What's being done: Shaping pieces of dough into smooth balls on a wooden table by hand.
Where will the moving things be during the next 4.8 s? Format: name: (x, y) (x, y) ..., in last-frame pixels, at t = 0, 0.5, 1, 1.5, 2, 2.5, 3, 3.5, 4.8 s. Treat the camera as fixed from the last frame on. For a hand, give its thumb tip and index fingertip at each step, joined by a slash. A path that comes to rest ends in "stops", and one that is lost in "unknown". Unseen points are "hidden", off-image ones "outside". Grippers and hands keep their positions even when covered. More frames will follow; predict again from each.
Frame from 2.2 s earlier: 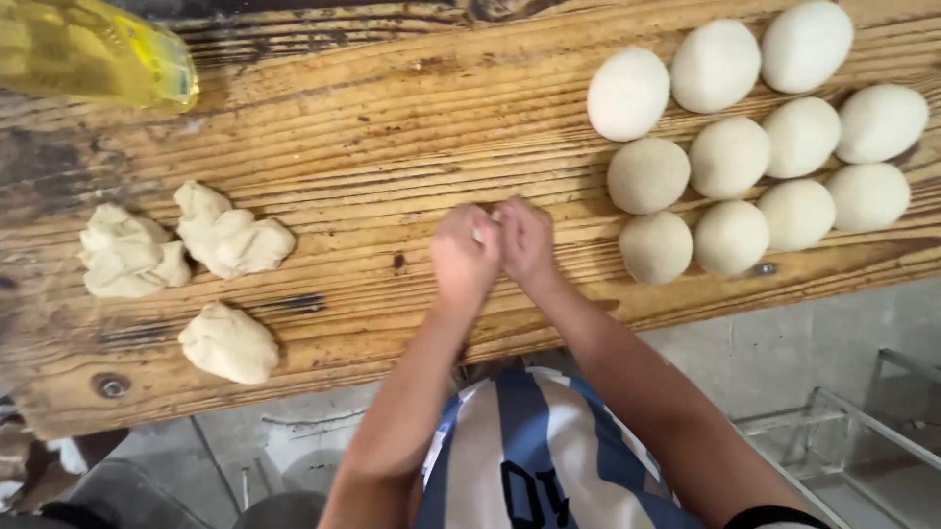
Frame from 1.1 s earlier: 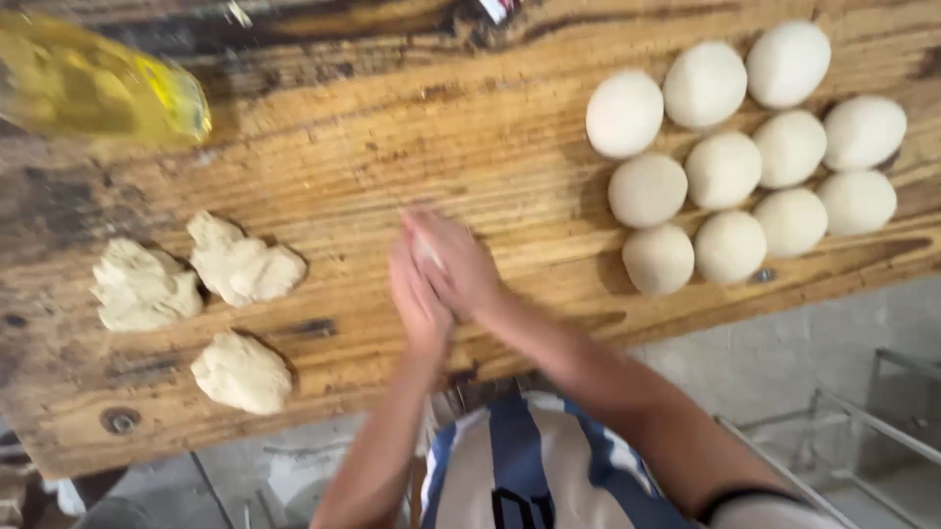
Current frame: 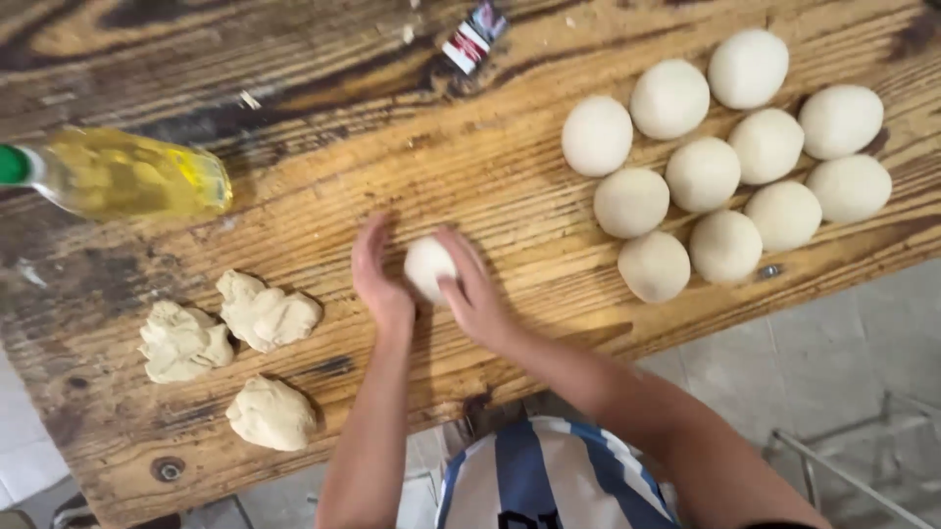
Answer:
pale dough ball: (431, 267) (552, 254) (816, 40) (808, 42) stops
pale dough piece: (271, 414) (271, 414) (271, 414) (271, 414) (243, 412) (428, 319) (441, 252) (473, 254) (457, 258)
left hand: (383, 251)/(391, 219) (499, 257)/(524, 198) (527, 298)/(543, 291) (371, 405)/(332, 427) (255, 411)/(211, 426) (371, 338)/(390, 324) (406, 266)/(424, 262) (448, 267)/(454, 252) (433, 251)/(445, 247)
right hand: (446, 268)/(437, 230) (595, 225)/(569, 212) outside (842, 130)/(827, 122) (618, 252)/(607, 245) (437, 288)/(414, 288) (449, 230)/(433, 235) (481, 234)/(470, 233) (471, 236)/(454, 245)

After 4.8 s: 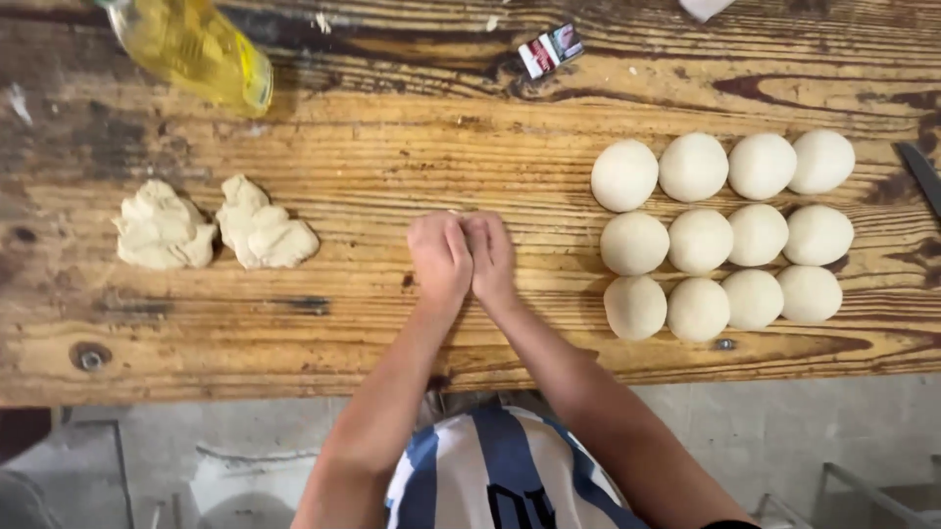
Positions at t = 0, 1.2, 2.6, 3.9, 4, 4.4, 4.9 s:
pale dough piece: (463, 240) (455, 254) (455, 261) (456, 256) (426, 235) (410, 244) (389, 292)
left hand: (451, 221)/(461, 223) (438, 245)/(449, 244) (450, 242)/(458, 228) (448, 260)/(444, 217) (428, 249)/(428, 207) (386, 249)/(405, 211) (314, 280)/(358, 239)
right hand: (486, 222)/(467, 225) (463, 233)/(461, 227) (458, 252)/(451, 225) (449, 261)/(445, 225) (430, 252)/(429, 213) (418, 267)/(425, 225) (422, 271)/(395, 250)

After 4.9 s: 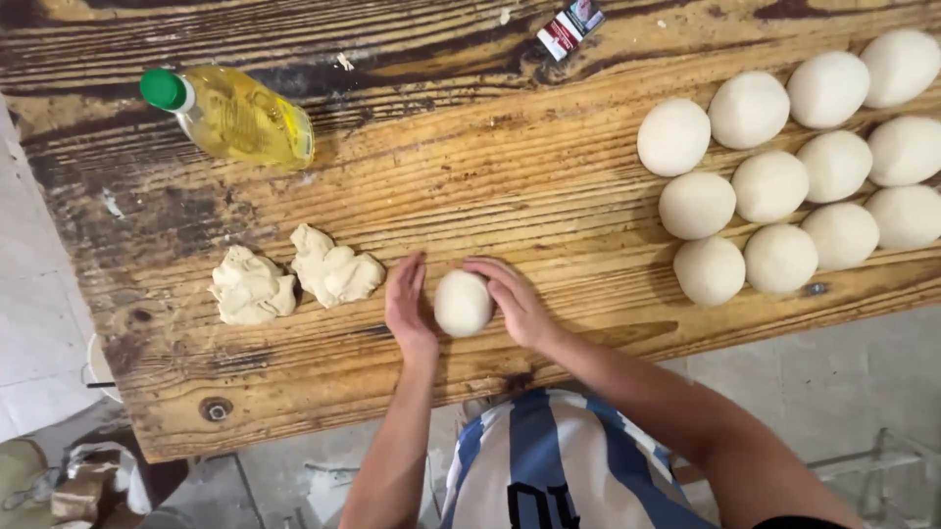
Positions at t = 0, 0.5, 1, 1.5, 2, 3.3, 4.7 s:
pale dough piece: (462, 303) (459, 301) (485, 281) outside outside stops
pale dough piece: (335, 269) (335, 269) (335, 269) (335, 269) (335, 269) (445, 270) (476, 260)
left hand: (395, 307)/(423, 259) (398, 304)/(421, 257) (469, 280)/(485, 249) (702, 275)/(698, 269) (566, 317)/(573, 312) (432, 272)/(424, 245) (470, 256)/(476, 264)
right hand: (491, 278)/(460, 262) (490, 279)/(469, 253) (507, 270)/(504, 241) outside outside (469, 267)/(464, 245) (505, 244)/(492, 260)

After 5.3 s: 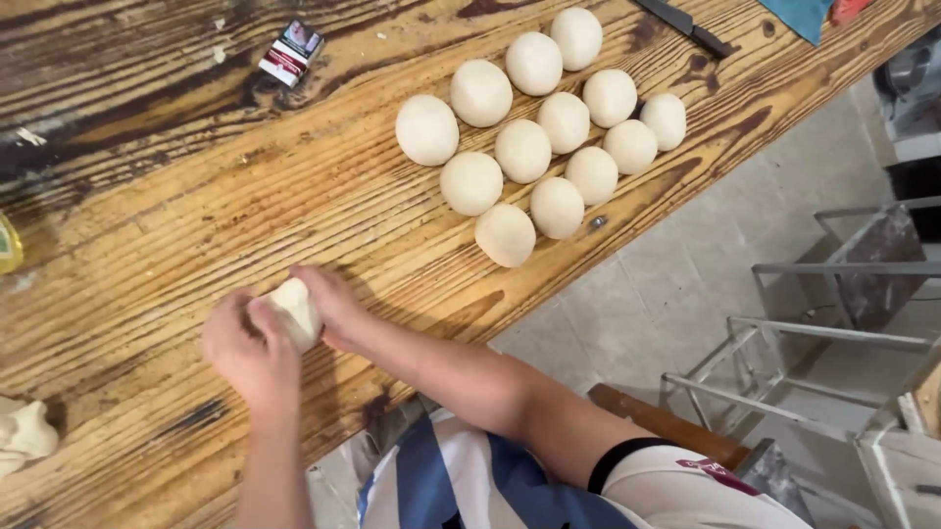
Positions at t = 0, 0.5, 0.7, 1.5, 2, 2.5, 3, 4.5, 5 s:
pale dough piece: (293, 313) (276, 328) (247, 335) (322, 343) (287, 294) (264, 299) (283, 326) (284, 327) (270, 317)
left hand: (254, 300)/(262, 301) (202, 339)/(215, 322) (246, 328)/(243, 310) (268, 337)/(282, 329) (248, 304)/(264, 301) (254, 322)/(259, 302) (280, 286)/(290, 288) (304, 301)/(308, 298) (257, 298)/(264, 272)
right hand: (284, 281)/(280, 294) (289, 287)/(285, 291) (291, 294)/(271, 294) (302, 307)/(298, 314) (277, 287)/(271, 282) (288, 281)/(281, 276) (301, 280)/(288, 277) (320, 279)/(312, 285) (317, 257)/(311, 261)

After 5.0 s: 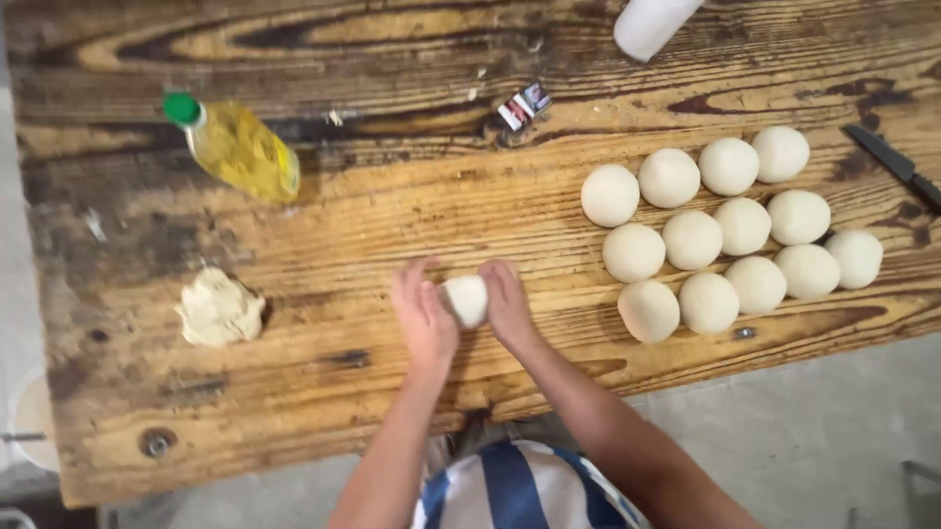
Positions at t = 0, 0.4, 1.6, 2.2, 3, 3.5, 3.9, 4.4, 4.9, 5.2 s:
pale dough piece: (465, 300) (471, 301) hidden (453, 294) (442, 305) (469, 336) (480, 304) (454, 264) (417, 302) (440, 285)
left hand: (442, 281)/(451, 264) (453, 282)/(457, 273) (472, 306)/(468, 302) (459, 284)/(460, 299) (424, 291)/(425, 279) (460, 314)/(460, 310) (479, 299)/(473, 268) (452, 275)/(446, 243) (426, 295)/(416, 267) (417, 277)/(426, 260)
right hand: (485, 268)/(476, 269) (479, 270)/(469, 269) (492, 294)/(480, 307) (487, 272)/(483, 280) (485, 287)/(480, 292) (476, 311)/(474, 315) (489, 297)/(466, 272) (448, 268)/(440, 238) (438, 292)/(431, 262) (455, 280)/(447, 255)

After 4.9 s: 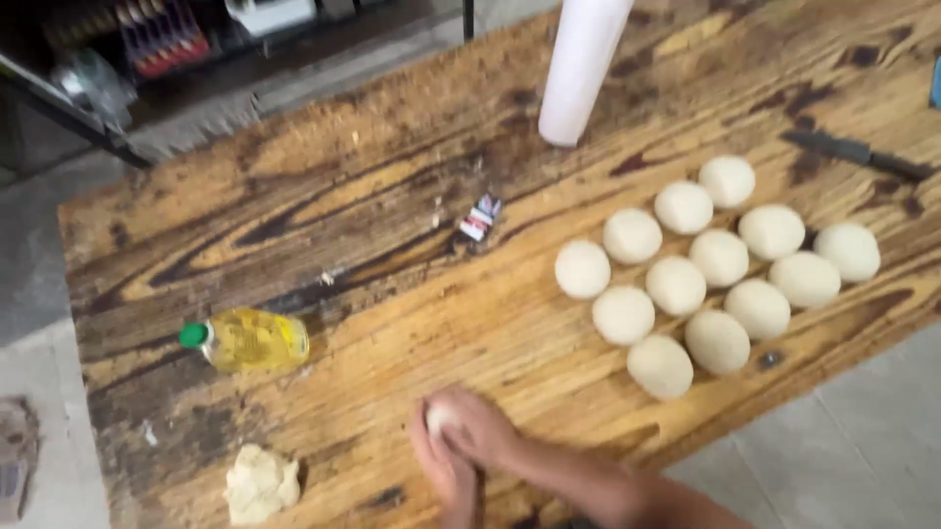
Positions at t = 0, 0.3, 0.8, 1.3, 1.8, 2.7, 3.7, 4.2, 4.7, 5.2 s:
pale dough piece: (441, 422) (458, 397) (731, 288) (813, 195) stops
pale dough piece: (262, 483) (262, 483) (261, 483) (261, 483) (261, 482) (414, 410) (453, 399) (459, 389) (458, 406) (448, 402)
left hand: (445, 415)/(431, 388) (434, 397)/(439, 377) (558, 340)/(579, 318) (506, 422)/(501, 417) (310, 464)/(237, 502) (410, 405)/(402, 399) (427, 400)/(440, 402) (431, 392)/(445, 398) (424, 394)/(436, 399) (431, 390)/(438, 385)
right hand: (454, 410)/(441, 382) (466, 394)/(452, 372) (770, 281)/(741, 254) (866, 166)/(844, 160) (734, 213)/(722, 203) (419, 394)/(412, 388) (455, 386)/(445, 377) (450, 379)/(448, 379) stops

